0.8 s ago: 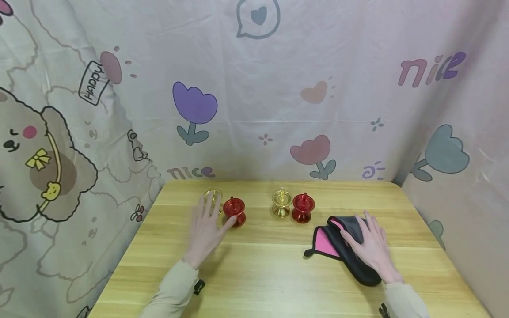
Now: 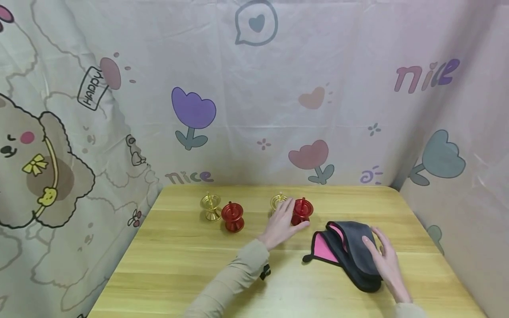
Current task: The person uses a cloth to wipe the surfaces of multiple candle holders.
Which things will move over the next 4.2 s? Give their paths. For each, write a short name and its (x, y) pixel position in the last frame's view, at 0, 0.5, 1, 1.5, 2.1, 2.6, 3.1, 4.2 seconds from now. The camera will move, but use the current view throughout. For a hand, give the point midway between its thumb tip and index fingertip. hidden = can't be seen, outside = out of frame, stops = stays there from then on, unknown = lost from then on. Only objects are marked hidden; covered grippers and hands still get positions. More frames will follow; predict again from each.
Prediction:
red candle holder: (302, 211) (303, 211) (303, 218) (288, 233) (280, 236) (278, 238) (272, 232) (274, 235)
gray and pink cloth: (349, 252) (349, 252) (349, 252) (349, 252) (350, 251) (349, 251) (332, 243) (299, 244)
left hand: (299, 211) (302, 210) (300, 216) (289, 230) (279, 234) (277, 235) (269, 225) (279, 227)
right hand: (367, 233) (366, 234) (365, 235) (365, 232) (365, 236) (353, 231) (340, 231) (291, 226)

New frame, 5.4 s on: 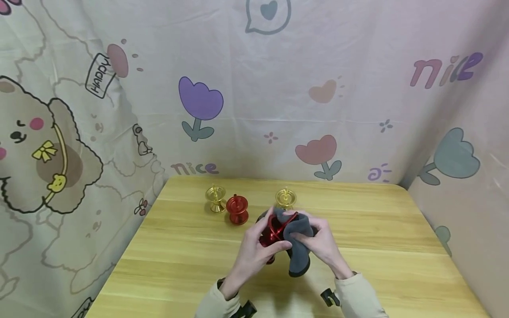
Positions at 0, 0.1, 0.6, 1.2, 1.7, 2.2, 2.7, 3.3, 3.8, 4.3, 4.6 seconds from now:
red candle holder: (273, 234) (273, 236) (278, 241) (276, 239) (277, 242) (277, 243) (278, 242) (273, 241) (273, 244) (279, 242) (281, 238)
gray and pink cloth: (297, 242) (297, 241) (297, 240) (297, 243) (297, 242) (297, 244) (301, 243) (296, 254) (295, 252) (299, 241) (301, 235)
left hand: (279, 225) (280, 227) (287, 235) (285, 231) (286, 235) (286, 234) (284, 234) (275, 230) (278, 232) (276, 226) (278, 241)
right hand: (283, 229) (282, 231) (287, 236) (283, 234) (287, 235) (283, 238) (289, 231) (286, 241) (286, 252) (292, 239) (296, 233)

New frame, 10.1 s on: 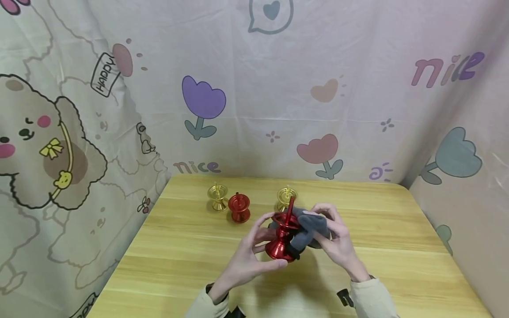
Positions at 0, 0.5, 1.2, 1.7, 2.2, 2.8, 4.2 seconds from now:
gray and pink cloth: (307, 231) (303, 239) (301, 254) (298, 256) (299, 254) (300, 261) (303, 263)
right hand: (303, 226) (299, 232) (294, 233) (289, 239) (290, 234) (292, 237) (295, 238)

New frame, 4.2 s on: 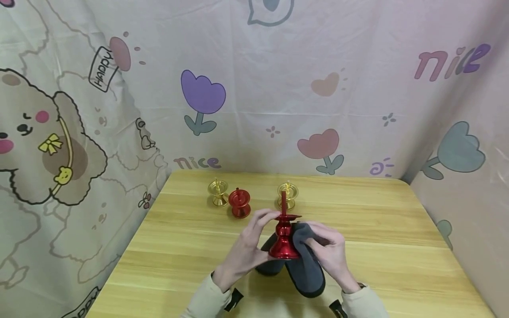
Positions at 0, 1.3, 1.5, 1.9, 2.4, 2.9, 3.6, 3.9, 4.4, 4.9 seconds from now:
gray and pink cloth: (303, 259) (305, 251) (305, 250) (306, 246) (303, 247) (304, 243) (300, 245) stops
left hand: (277, 237) (278, 236) (280, 237) (281, 237) (283, 234) (276, 229) stops
right hand: (295, 234) (301, 228) (303, 224) (308, 220) (306, 219) (301, 221) (292, 228) stops

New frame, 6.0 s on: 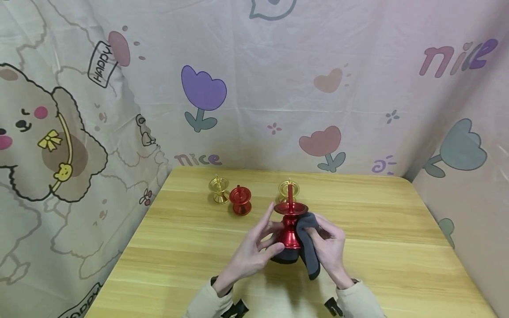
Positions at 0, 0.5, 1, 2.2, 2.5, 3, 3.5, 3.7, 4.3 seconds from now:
red candle holder: (289, 223) (286, 222) (286, 220) (279, 215) stops
gray and pink cloth: (306, 243) (301, 245) (301, 244) (301, 232) (298, 236) (298, 234) (300, 232) (297, 236) (298, 237)
left hand: (275, 225) (277, 224) (275, 223) (274, 218) (271, 216) (275, 218) stops

